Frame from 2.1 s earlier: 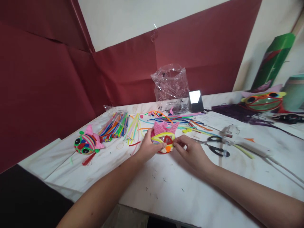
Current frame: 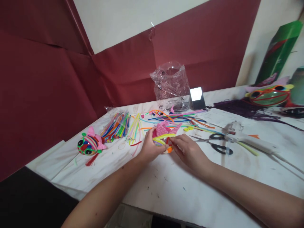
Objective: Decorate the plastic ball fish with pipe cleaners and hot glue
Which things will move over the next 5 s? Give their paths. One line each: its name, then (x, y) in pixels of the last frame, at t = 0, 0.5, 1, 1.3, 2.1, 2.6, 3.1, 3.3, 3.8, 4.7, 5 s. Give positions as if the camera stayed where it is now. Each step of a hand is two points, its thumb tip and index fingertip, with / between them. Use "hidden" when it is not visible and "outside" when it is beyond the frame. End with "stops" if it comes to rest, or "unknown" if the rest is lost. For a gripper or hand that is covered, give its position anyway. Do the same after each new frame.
left hand: (166, 146)/(157, 127) (167, 146)/(158, 127) (168, 151)/(158, 126) (169, 149)/(158, 125) (168, 146)/(158, 126) (167, 144)/(158, 125) (168, 144)/(159, 125) (168, 143)/(158, 126) (163, 139)/(156, 126) (165, 141)/(158, 127) (166, 143)/(159, 127)
right hand: (172, 145)/(168, 144) (170, 146)/(165, 144) (169, 145)/(167, 145) (170, 144)/(167, 146) (171, 143)/(167, 141) (171, 145)/(164, 141) (171, 144)/(165, 142) (175, 141)/(171, 139) (176, 140)/(172, 140) (171, 139)/(176, 143) (170, 140)/(177, 144)

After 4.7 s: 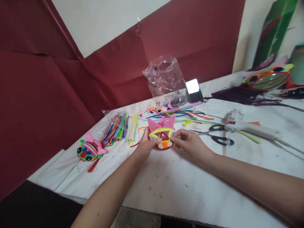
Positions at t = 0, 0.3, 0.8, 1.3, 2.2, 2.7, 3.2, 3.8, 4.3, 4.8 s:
plastic ball fish with pink fins and yellow trim: (161, 134) (162, 135) (162, 135) (162, 135) (164, 135) (163, 135) (156, 130) (157, 130) (159, 132) (160, 133)
left hand: (163, 139)/(155, 125) (164, 141)/(157, 125) (164, 140)/(157, 126) (164, 140)/(157, 126) (169, 145)/(159, 126) (168, 143)/(157, 126) (153, 133)/(149, 127) (155, 134)/(150, 125) (158, 138)/(152, 126) (161, 139)/(154, 127)
right hand: (169, 137)/(174, 140) (167, 138)/(176, 141) (169, 137)/(176, 141) (173, 139)/(173, 141) (173, 143)/(175, 148) (171, 140)/(173, 144) (177, 139)/(183, 143) (177, 139)/(178, 140) (176, 138)/(176, 139) (176, 139)/(175, 138)

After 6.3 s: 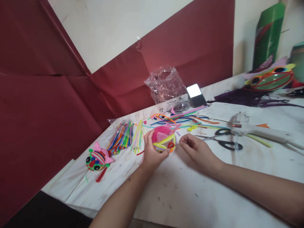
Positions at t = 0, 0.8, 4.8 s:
plastic ball fish with pink fins and yellow trim: (164, 139) (160, 136) (172, 144)
left hand: (167, 149)/(154, 130) (165, 142)/(153, 130) (175, 156)/(164, 133)
right hand: (180, 143)/(181, 146) (254, 106)/(253, 109) unknown

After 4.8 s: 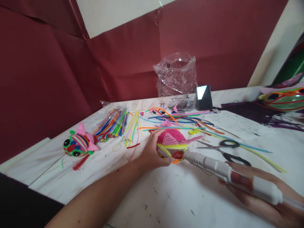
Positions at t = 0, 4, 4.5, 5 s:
plastic ball fish with pink fins and yellow trim: (173, 146) (158, 132) (160, 135) (165, 139)
black-handled scissors: (222, 150) hidden (219, 136) (205, 154)
left hand: (172, 160)/(165, 130) (155, 133)/(150, 129) (161, 138)/(153, 129) (170, 150)/(156, 130)

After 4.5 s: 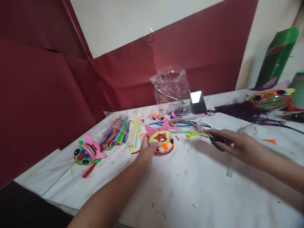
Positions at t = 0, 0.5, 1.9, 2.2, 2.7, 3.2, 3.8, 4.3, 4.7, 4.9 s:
plastic ball fish with pink fins and yellow trim: (161, 139) (166, 142) (168, 144) stops
black-handled scissors: (211, 137) (201, 153) (197, 152) stops
left hand: (161, 142)/(154, 134) (170, 152)/(157, 135) (172, 154)/(159, 134) stops
right hand: (215, 141)/(206, 133) (209, 156)/(195, 149) stops

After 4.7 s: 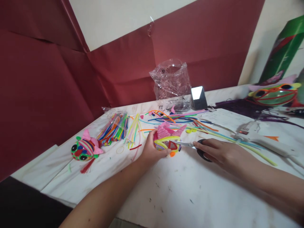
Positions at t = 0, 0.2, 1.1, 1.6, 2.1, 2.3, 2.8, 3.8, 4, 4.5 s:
left hand: (171, 151)/(159, 130) (171, 151)/(159, 130) (173, 151)/(159, 130) (171, 147)/(161, 132) (164, 141)/(157, 131) (165, 142)/(157, 131) (166, 143)/(158, 131) (173, 150)/(158, 129) (173, 151)/(158, 129) (174, 153)/(160, 130)

